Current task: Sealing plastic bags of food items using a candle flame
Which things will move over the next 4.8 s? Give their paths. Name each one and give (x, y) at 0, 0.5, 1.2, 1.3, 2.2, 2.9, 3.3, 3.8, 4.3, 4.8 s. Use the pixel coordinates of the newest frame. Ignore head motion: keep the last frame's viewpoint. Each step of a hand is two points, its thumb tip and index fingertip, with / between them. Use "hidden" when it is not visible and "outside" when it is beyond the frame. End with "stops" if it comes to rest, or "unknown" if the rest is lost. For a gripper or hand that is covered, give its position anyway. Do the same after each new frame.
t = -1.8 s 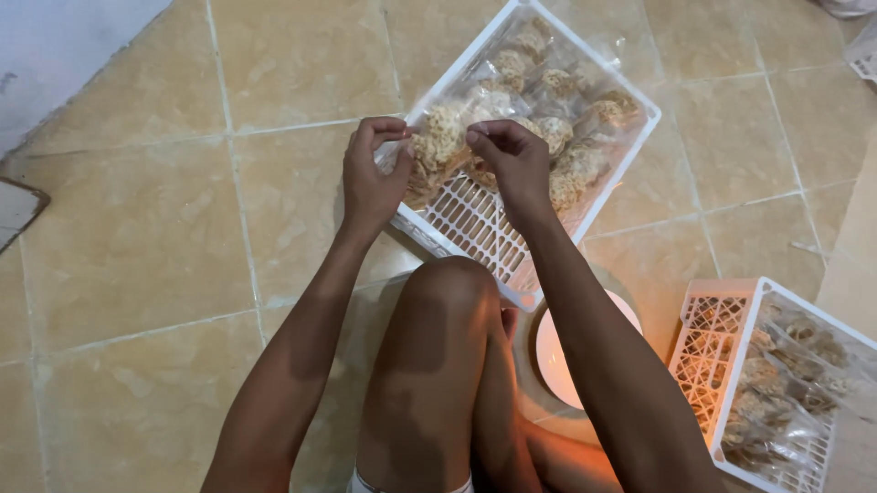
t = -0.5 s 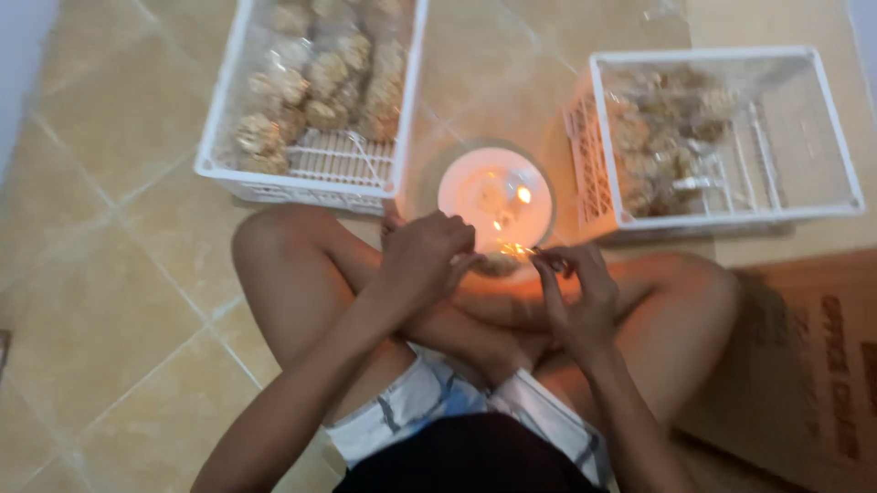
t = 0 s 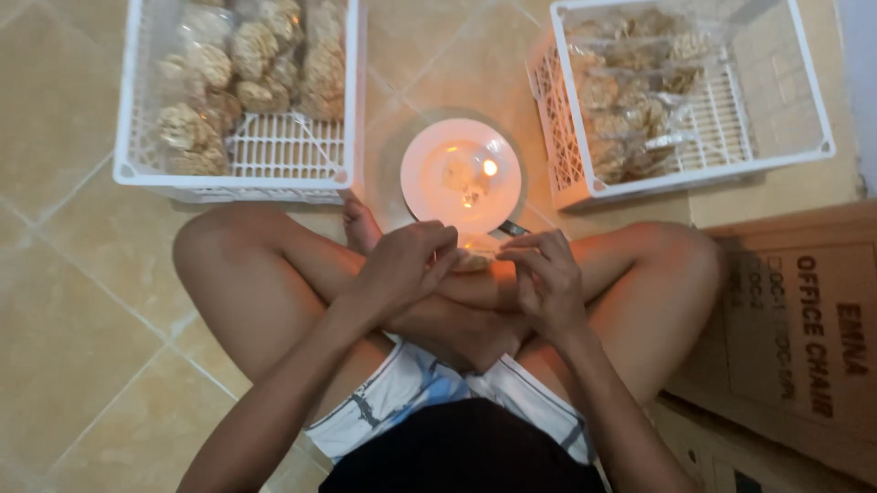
left hand: (460, 254)/(438, 262) (454, 265)/(445, 260) (446, 263)/(449, 269) (449, 275)/(445, 269) (454, 258)/(454, 246) (450, 256)/(455, 251) (450, 266)/(455, 257) (452, 274)/(457, 260) (457, 263)/(455, 261) (453, 258)/(458, 255)
right hand: (515, 250)/(498, 255) (498, 267)/(501, 265) (506, 272)/(505, 270) (503, 272)/(506, 269) (513, 261)/(516, 249) (518, 253)/(514, 256) (510, 264)/(509, 253) (510, 269)/(511, 259) (512, 257)/(511, 261) (510, 252)/(504, 257)

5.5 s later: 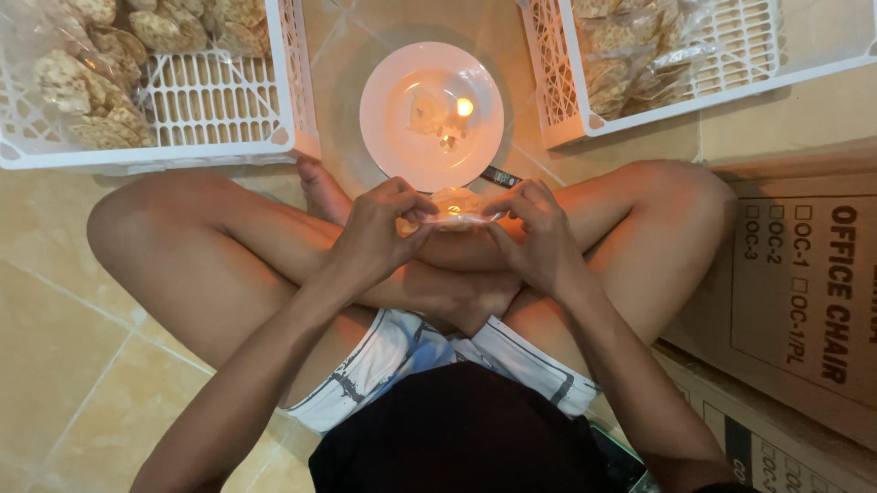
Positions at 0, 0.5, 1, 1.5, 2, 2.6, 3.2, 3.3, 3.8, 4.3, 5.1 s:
clear plastic bag of round crackers: (456, 211) (457, 215) (467, 226) (465, 220) (461, 209) (473, 194) (470, 190) (469, 192) (462, 190) (445, 186) (437, 183)
left hand: (432, 230)/(437, 214) (440, 221)/(421, 225) (440, 203)/(439, 206) (444, 166)/(440, 169) (436, 144)/(432, 149) (443, 131)/(446, 138) (434, 129)/(438, 132) (433, 132)/(434, 133) (425, 130)/(430, 137) (415, 129)/(417, 135) (402, 129)/(405, 138)
right hand: (485, 223)/(485, 210) (486, 216)/(491, 218) (518, 190)/(514, 202) (512, 165)/(502, 174) (503, 152)/(493, 163) (512, 136)/(506, 145) (511, 133)/(503, 142) (509, 130)/(501, 140) (496, 130)/(490, 140) (494, 134)/(482, 144) (477, 124)/(473, 139)

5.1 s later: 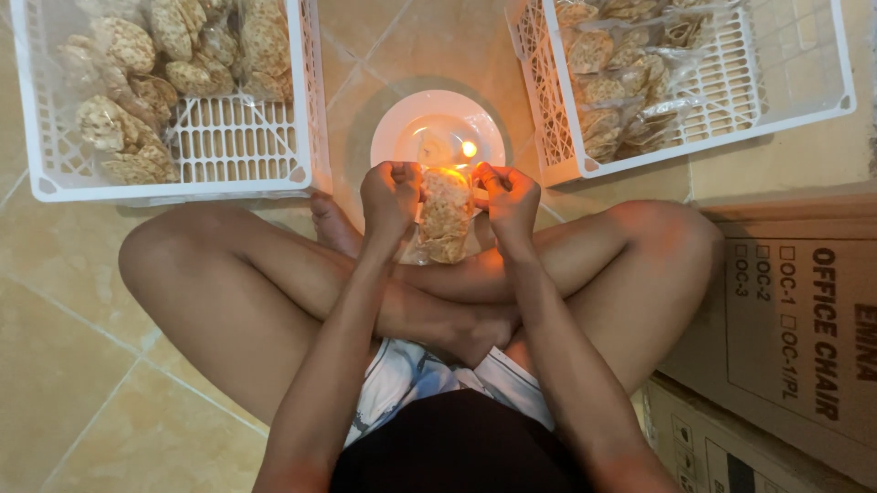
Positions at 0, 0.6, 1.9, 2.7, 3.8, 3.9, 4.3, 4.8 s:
clear plastic bag of round crackers: (444, 216) (446, 213) (451, 213) (442, 248) (441, 256) stops
left hand: (411, 165)/(414, 173) (405, 172)/(412, 178) (414, 178)/(416, 183) (411, 231)/(409, 233) (427, 248)/(421, 247) (425, 248)/(420, 247) (416, 250)/(416, 255) (411, 255)/(417, 250)
right hand: (482, 162)/(479, 175) (478, 160)/(476, 170) (477, 172)/(482, 175) (484, 234)/(492, 230) (462, 246)/(471, 242) (464, 246)/(472, 243) (471, 248)/(472, 252) (475, 250)/(473, 245)

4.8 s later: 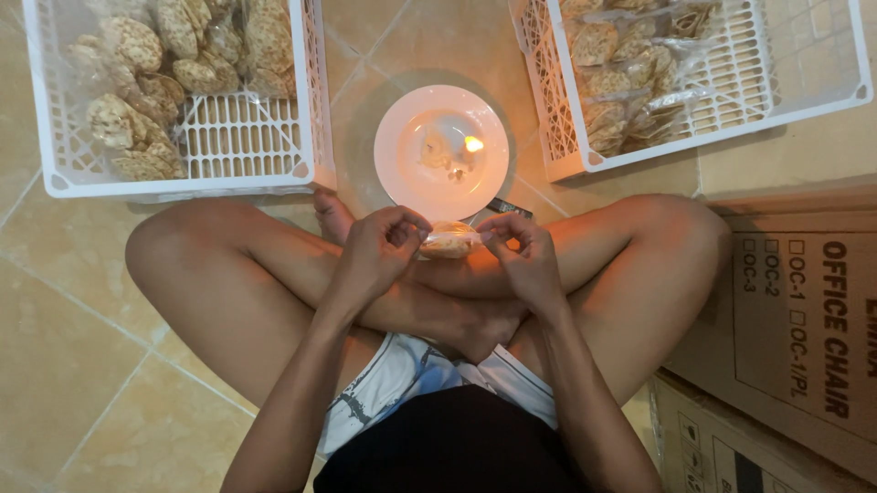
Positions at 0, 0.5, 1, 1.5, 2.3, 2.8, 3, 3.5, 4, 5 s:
clear plastic bag of round crackers: (448, 241) (445, 241) (449, 241) (460, 241) (465, 243) (466, 244) (465, 242) (466, 244) (463, 246) (458, 250)
left hand: (420, 236)/(426, 231) (425, 243)/(427, 232) (427, 247)/(431, 221) (429, 252)/(432, 245) (435, 249)/(439, 253) (440, 255)/(440, 239) (436, 253)/(436, 248) (437, 250)/(434, 254) (435, 274)/(436, 256) (436, 270)/(438, 271)
right hand: (484, 233)/(482, 228) (475, 237)/(477, 224) (477, 240)/(481, 224) (491, 246)/(496, 238) (507, 241)/(496, 247) (505, 251)/(501, 242) (493, 255)/(497, 251) (508, 248)/(506, 248) (494, 266)/(502, 252) (502, 258)/(503, 254)

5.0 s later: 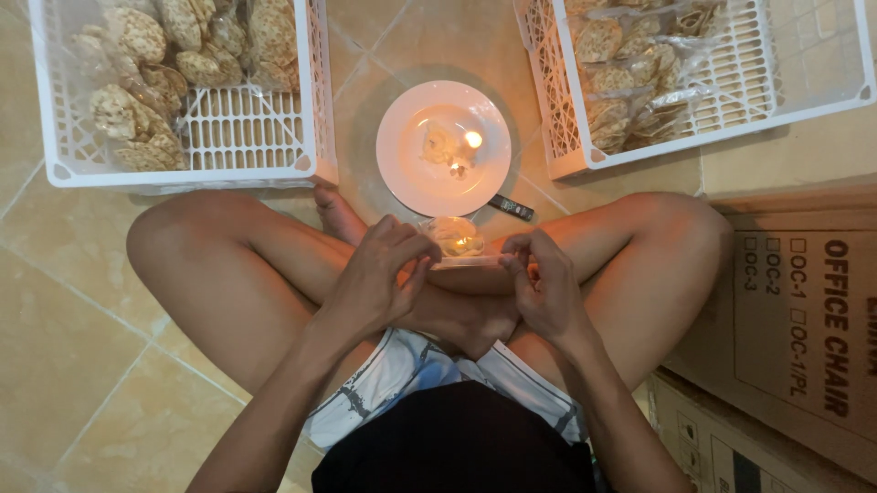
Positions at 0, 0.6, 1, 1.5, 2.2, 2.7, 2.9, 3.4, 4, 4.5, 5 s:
left hand: (434, 262)/(436, 264) (430, 273)/(436, 256) (432, 268)/(437, 255) (426, 270)/(432, 257) (426, 264)/(429, 253) (422, 249)/(421, 261) (420, 254)/(428, 260) (425, 278)/(426, 266) (433, 270)/(433, 274) (430, 281)/(428, 273) (437, 287)/(426, 284)
right hand: (499, 252)/(501, 248) (486, 267)/(486, 251) (502, 250)/(490, 250) (482, 266)/(490, 256) (484, 259)/(490, 251) (502, 241)/(495, 252) (504, 245)/(489, 248) (483, 268)/(484, 253) (496, 262)/(492, 266) (489, 275)/(487, 265) (493, 274)/(492, 268)

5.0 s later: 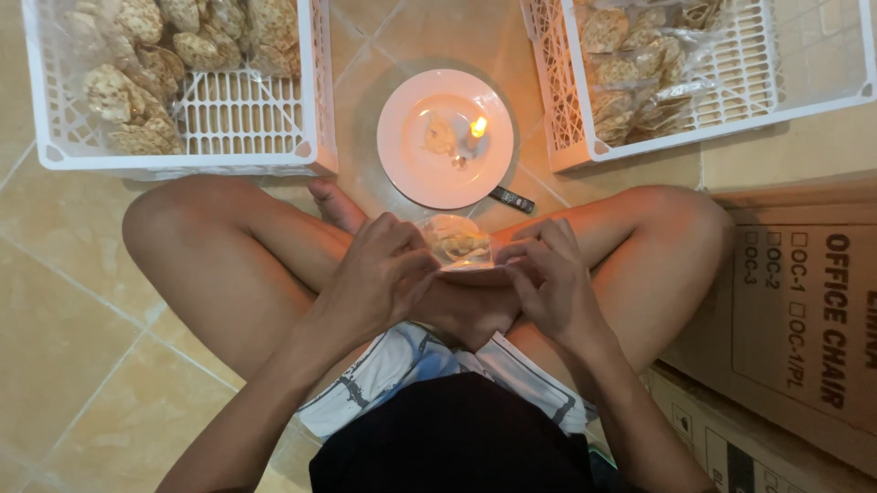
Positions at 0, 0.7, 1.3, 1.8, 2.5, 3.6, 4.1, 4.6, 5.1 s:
clear plastic bag of round crackers: (458, 242) (474, 270) (484, 226) (486, 200) (488, 199) (469, 197) stops
left hand: (442, 278)/(431, 275) (456, 237)/(454, 250) (452, 165)/(456, 176) (452, 138)/(455, 152) (451, 137)/(456, 149) (428, 136)/(436, 151) (424, 138)/(432, 154) (416, 151)/(424, 166) (417, 150)/(427, 165)
right hand: (498, 266)/(497, 260) (517, 234)/(518, 246) (522, 160)/(506, 177) (518, 135)/(508, 155) (526, 131)/(520, 145) (507, 129)/(498, 138) (500, 136)/(492, 146) (486, 135)/(481, 146) (488, 135)/(483, 143)

